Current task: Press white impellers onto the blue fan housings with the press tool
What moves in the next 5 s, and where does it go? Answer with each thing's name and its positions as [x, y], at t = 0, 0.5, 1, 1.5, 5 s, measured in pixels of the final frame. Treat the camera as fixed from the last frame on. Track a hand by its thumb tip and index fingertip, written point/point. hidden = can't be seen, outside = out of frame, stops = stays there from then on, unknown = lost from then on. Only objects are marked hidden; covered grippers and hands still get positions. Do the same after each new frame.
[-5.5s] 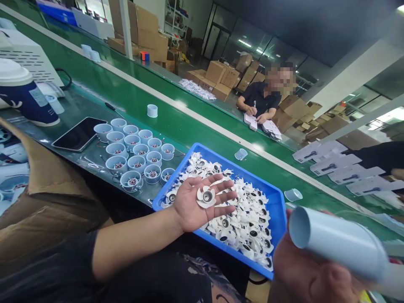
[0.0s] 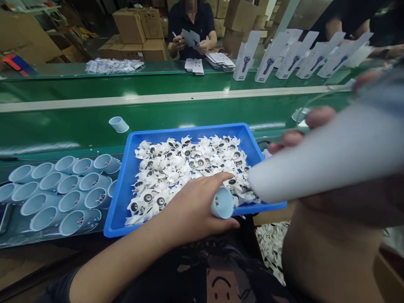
light blue fan housing: [222, 203] [155, 178] [160, 186] [169, 194] hidden
white impeller: hidden hidden [199, 147] [170, 191] hidden
left hand: [235, 226]/[235, 178] [162, 183]/[155, 159] [166, 198]/[161, 166] [178, 199]/[178, 184] [178, 188]/[171, 163]

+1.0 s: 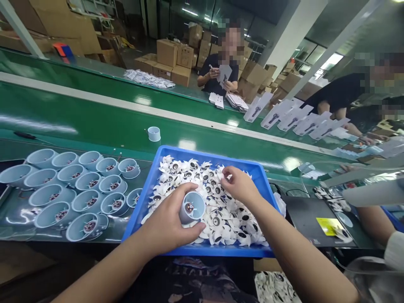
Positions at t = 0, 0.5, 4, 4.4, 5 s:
white cylindrical press tool: [377, 194] [377, 194] hidden [337, 229] [337, 229]
light blue fan housing: [193, 207] [205, 219] hidden hidden hidden
light blue fan housing: hidden hidden [195, 204] [174, 190] [172, 201]
white impeller: [222, 175] [210, 217] hidden hidden hidden
left hand: [196, 221]/[196, 187] [209, 226]/[212, 211] [207, 213]/[204, 186] [184, 197]/[175, 175] [184, 212]/[177, 183]
right hand: [218, 178]/[221, 176] [215, 224]/[206, 216] unknown

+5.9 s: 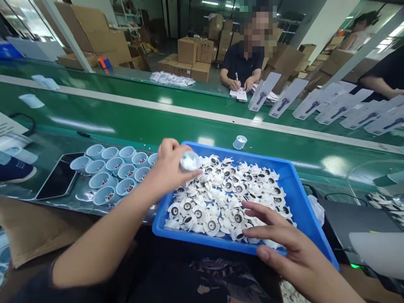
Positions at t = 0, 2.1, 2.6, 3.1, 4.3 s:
white cylindrical press tool: [382, 251] hidden hidden [379, 235] [379, 235]
light blue fan housing: [189, 162] [212, 142] stops
light blue fan housing: hidden [289, 254] [219, 203] [181, 180] [201, 214]
left hand: [200, 168]/[191, 150] [316, 286]/[302, 246] [231, 221]/[229, 189] [197, 187]/[185, 166] [214, 222]/[214, 199]

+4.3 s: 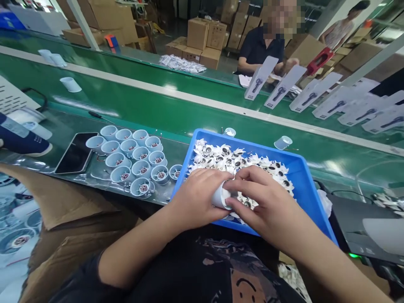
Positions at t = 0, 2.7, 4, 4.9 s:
white cylindrical press tool: [385, 234] hidden outside outside
light blue fan housing: hidden [279, 218] [210, 179] [232, 206]
left hand: [233, 203]/[233, 182] [291, 246]/[305, 205] [224, 188]/[216, 171] [238, 220]/[245, 195]

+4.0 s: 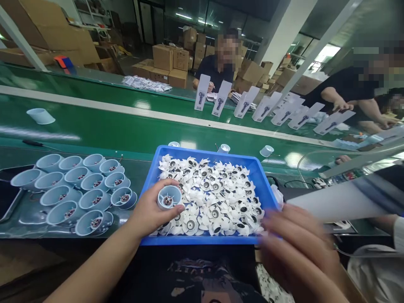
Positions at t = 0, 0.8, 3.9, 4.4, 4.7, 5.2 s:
white cylindrical press tool: [344, 200] [344, 200] hidden [359, 206] [350, 197] [350, 197]
light blue fan housing: [169, 199] [193, 222] [161, 147] stops
light blue fan housing: hidden hidden [243, 240] [228, 234] [174, 203] [173, 201]
left hand: [183, 205]/[176, 188] [198, 236]/[202, 208] [265, 269]/[251, 229] [236, 258]/[237, 210] [190, 212]/[183, 193] [186, 209]/[178, 188]
right hand: [246, 203]/[246, 198] [206, 224]/[200, 213] unknown

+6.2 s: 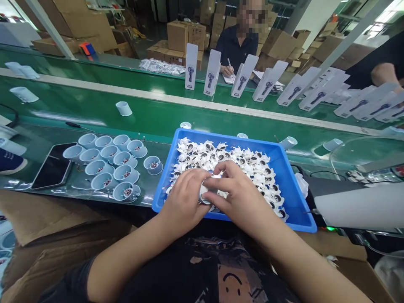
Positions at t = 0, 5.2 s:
light blue fan housing: [206, 192] [233, 129]
right hand: [207, 192]/[203, 189] [344, 229]/[350, 235]

